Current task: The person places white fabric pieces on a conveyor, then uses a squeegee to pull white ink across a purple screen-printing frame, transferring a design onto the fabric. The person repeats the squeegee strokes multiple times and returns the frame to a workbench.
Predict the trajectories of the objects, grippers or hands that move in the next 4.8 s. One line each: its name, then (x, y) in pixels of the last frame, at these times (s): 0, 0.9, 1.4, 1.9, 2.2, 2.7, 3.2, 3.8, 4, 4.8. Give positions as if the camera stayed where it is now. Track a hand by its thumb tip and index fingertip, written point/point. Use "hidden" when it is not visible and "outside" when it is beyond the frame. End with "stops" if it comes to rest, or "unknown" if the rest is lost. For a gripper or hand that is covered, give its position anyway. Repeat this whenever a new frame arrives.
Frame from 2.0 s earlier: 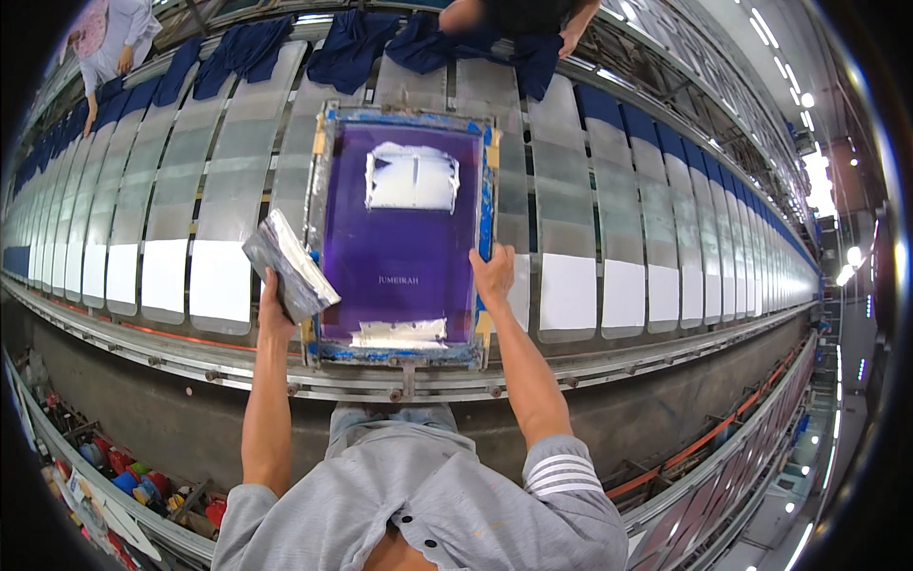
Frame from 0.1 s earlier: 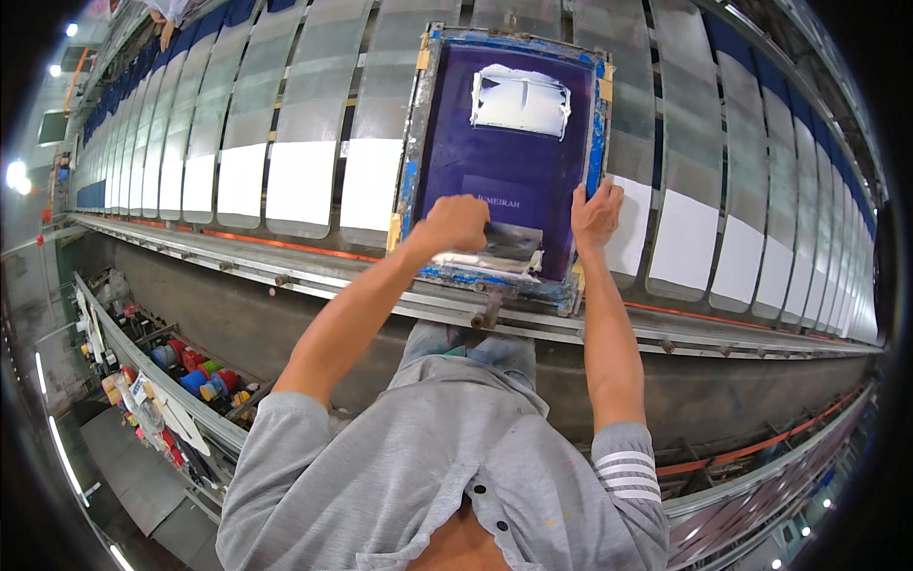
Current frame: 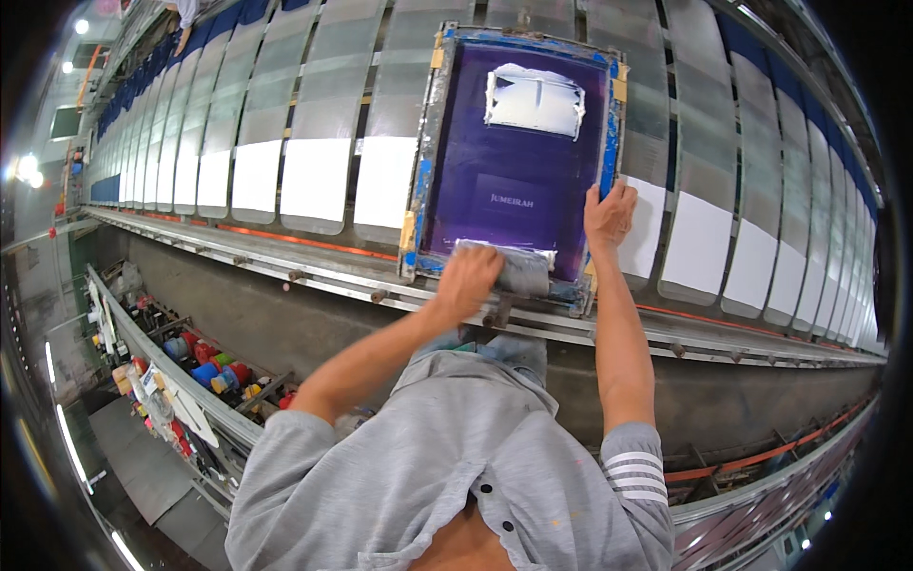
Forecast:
metal squeegee: (504, 271) (501, 229) (504, 244) (510, 246) (509, 242) (510, 212) (507, 230) (515, 192) (509, 231) (497, 248)
left hand: (484, 274)/(499, 258) (477, 223)/(487, 212) (483, 249)/(497, 230) (490, 257)/(489, 234) (479, 243)/(488, 237) (475, 202)/(485, 206) (471, 226)/(483, 223) (481, 192)/(491, 193) (480, 223)/(490, 222) (461, 253)/(481, 231)
right hand: (596, 186)/(616, 185) (597, 191)/(619, 185) (601, 190)/(625, 182) (607, 191)/(632, 183) (601, 192)/(624, 184) (539, 218)/(545, 194) (533, 237)/(535, 229) (542, 205)/(542, 200) (531, 241)/(532, 229) (604, 182)/(629, 169)

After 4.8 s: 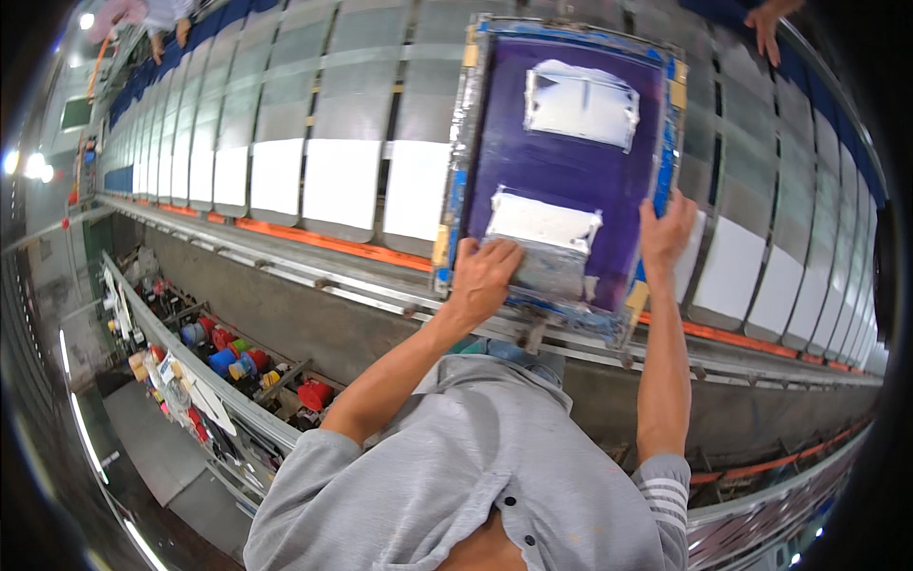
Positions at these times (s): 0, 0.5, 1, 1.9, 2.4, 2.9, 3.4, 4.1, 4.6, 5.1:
purple screen-printing frame: (564, 174) (465, 149) (462, 143) (452, 150) (452, 150) (452, 150) (452, 150) (378, 140) (365, 142) (365, 146)
metal squeegee: (536, 267) (443, 241) (443, 236) (458, 188) (455, 184) (455, 178) (452, 189) (368, 228) (344, 217) (352, 233)
left hand: (498, 269)/(521, 248) (413, 239)/(427, 227) (410, 238)/(422, 229) (427, 182)/(435, 182) (419, 188)/(432, 186) (418, 182)/(431, 181) (414, 189)/(429, 185) (337, 225)/(347, 217) (318, 217)/(334, 206) (331, 225)/(339, 218)
right hand: (648, 201)/(675, 189) (560, 180)/(591, 167) (562, 177)/(592, 166) (485, 201)/(482, 181) (485, 202)/(479, 188) (483, 196)/(481, 184) (526, 183)/(557, 169) (472, 163)/(495, 148) (446, 161)/(472, 146) (421, 163)/(449, 145)

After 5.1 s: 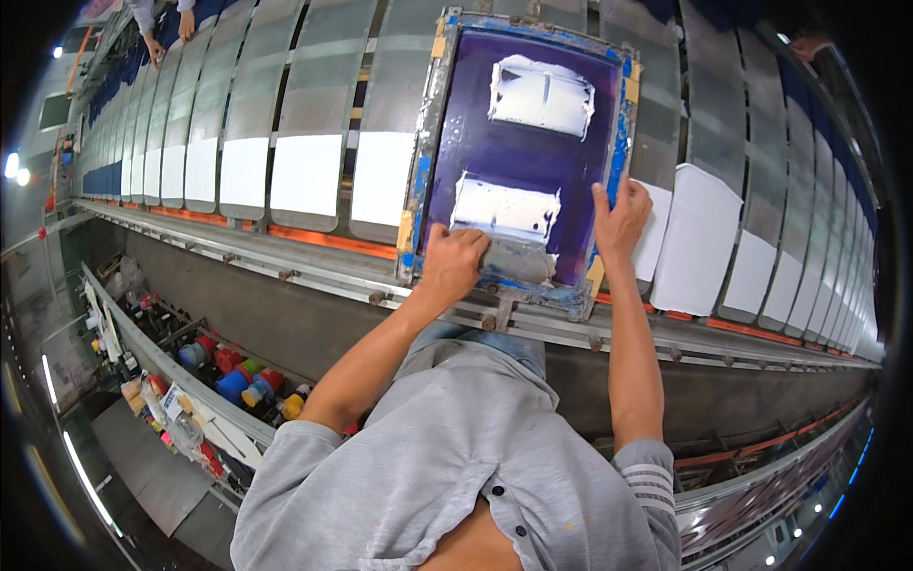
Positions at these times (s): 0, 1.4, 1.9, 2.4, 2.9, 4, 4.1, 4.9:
purple screen-printing frame: (524, 160) (525, 161) (520, 162) (463, 140) (432, 142) (415, 138) stops
metal squeegee: (505, 260) (510, 236) (510, 218) (441, 234) (412, 221) (405, 225) (412, 189) (402, 229)
left hand: (473, 249)/(485, 241) (476, 227)/(492, 222) (469, 219)/(491, 207) (409, 234)/(421, 221) (382, 227)/(388, 221) (374, 221)/(389, 211) (376, 192)/(392, 183) (376, 222)/(390, 215)
right hand: (588, 189)/(613, 175) (536, 248)/(539, 232) (597, 184)/(629, 176) (553, 166)/(583, 154) (524, 162)/(553, 150) (433, 228)/(430, 220) (440, 197)/(438, 188) (422, 237)/(427, 222)

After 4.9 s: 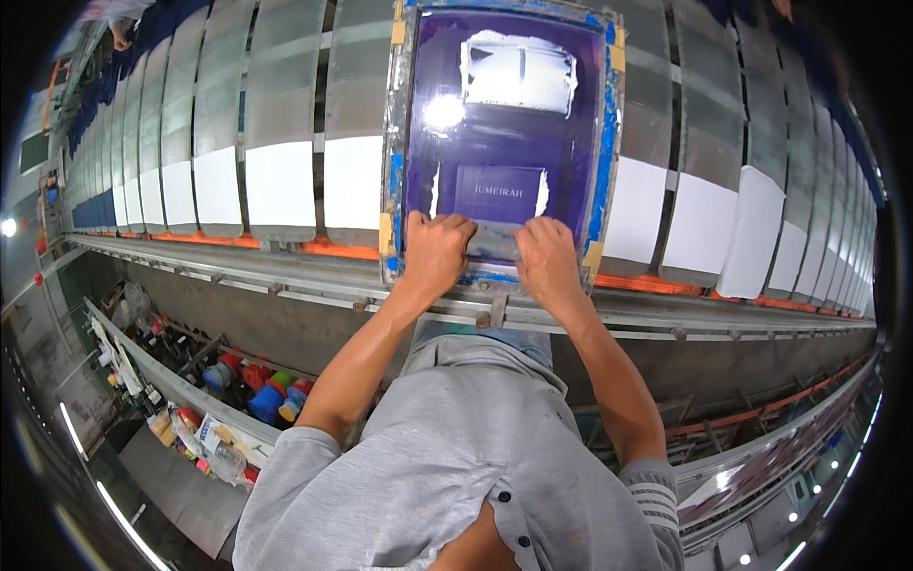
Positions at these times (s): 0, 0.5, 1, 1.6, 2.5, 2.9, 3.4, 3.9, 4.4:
purple screen-printing frame: (504, 141) (503, 144) (404, 129) (390, 139) (386, 135) (386, 135) (386, 135) (381, 135) (291, 138)
metal squeegee: (491, 241) (488, 234) (393, 239) (375, 235) (377, 170) (374, 191) (371, 204) (364, 241) (284, 226)
left hand: (457, 235)/(473, 225) (451, 243)/(471, 216) (363, 246)/(376, 223) (351, 242)/(359, 228) (341, 184)/(359, 176) (340, 198)/(356, 186) (335, 209)/(355, 195) (336, 251)/(350, 226) (259, 236)/(268, 217)
right hand: (516, 249)/(521, 232) (586, 167)/(618, 151) (506, 152)/(537, 130) (486, 149)/(516, 129) (404, 183)/(400, 177) (404, 200)/(398, 189) (404, 197)/(423, 176) (479, 144)/(507, 127) (369, 143)/(395, 121)

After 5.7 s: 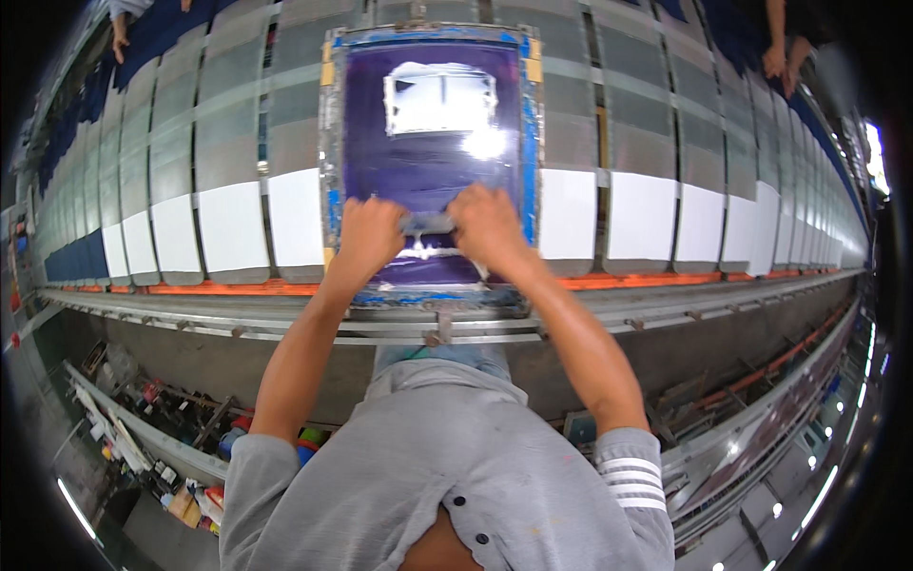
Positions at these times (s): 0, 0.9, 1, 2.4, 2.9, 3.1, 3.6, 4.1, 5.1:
purple screen-printing frame: (432, 163) (432, 163) (432, 163) (341, 168) (328, 172) (328, 172) (328, 172) (328, 172) (252, 178)
metal squeegee: (428, 224) (431, 244) (430, 232) (335, 264) (330, 218) (330, 268) (328, 249) (327, 255) (244, 269)
left hand: (394, 228)/(404, 218) (392, 249)/(408, 238) (390, 240)/(406, 227) (313, 273)/(317, 262) (305, 224)/(316, 217) (306, 266)/(316, 257) (300, 249)/(313, 243) (299, 256)/(312, 248) (228, 272)/(232, 266)
right hand: (462, 227)/(458, 220) (459, 243)/(472, 220) (478, 220)/(495, 200) (436, 169)/(460, 152) (352, 224)/(348, 213) (354, 262)/(348, 254) (353, 251)/(347, 240) (347, 256)/(358, 235) (324, 184)/(349, 161)

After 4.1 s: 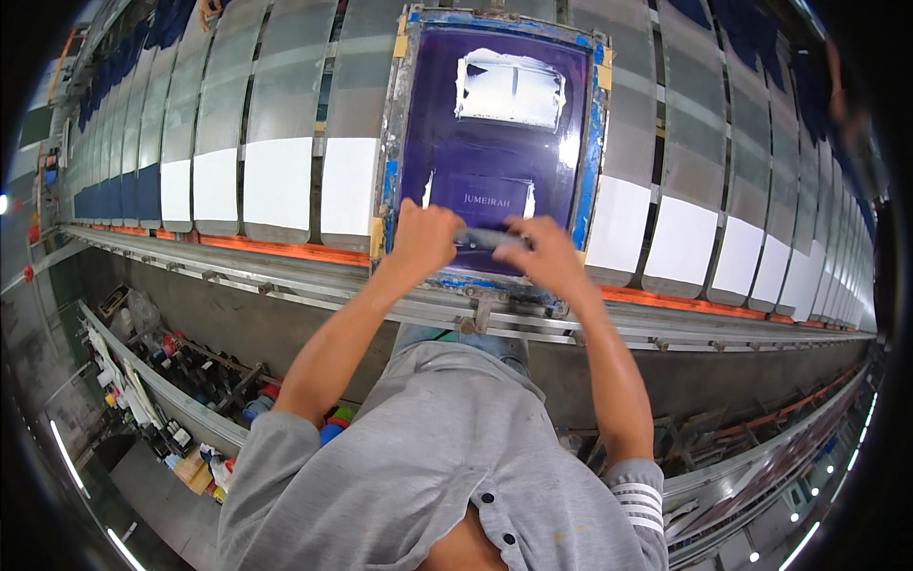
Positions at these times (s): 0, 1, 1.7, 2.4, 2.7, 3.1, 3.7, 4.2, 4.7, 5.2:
purple screen-printing frame: (495, 153) (392, 138) (383, 146) (383, 146) (383, 146) (383, 146) (383, 146) (303, 141) (296, 146) (291, 146)
metal squeegee: (481, 240) (369, 238) (372, 199) (376, 184) (370, 202) (367, 232) (360, 243) (284, 228) (279, 230) (285, 210)
left hand: (444, 235)/(458, 229) (343, 238)/(351, 231) (340, 206)/(357, 199) (344, 189)/(361, 184) (338, 202)/(353, 197) (340, 228)/(354, 218) (333, 255)/(345, 230) (263, 233)/(272, 220) (262, 229)/(268, 224) (267, 206)/(275, 206)
right hand: (509, 246)/(519, 226) (481, 164)/(513, 148) (404, 171)/(418, 147) (402, 197)/(401, 187) (398, 211)/(397, 201) (387, 238)/(396, 219) (474, 163)/(505, 143) (378, 156)/(405, 136) (367, 154)/(390, 132) (308, 213)/(303, 203)

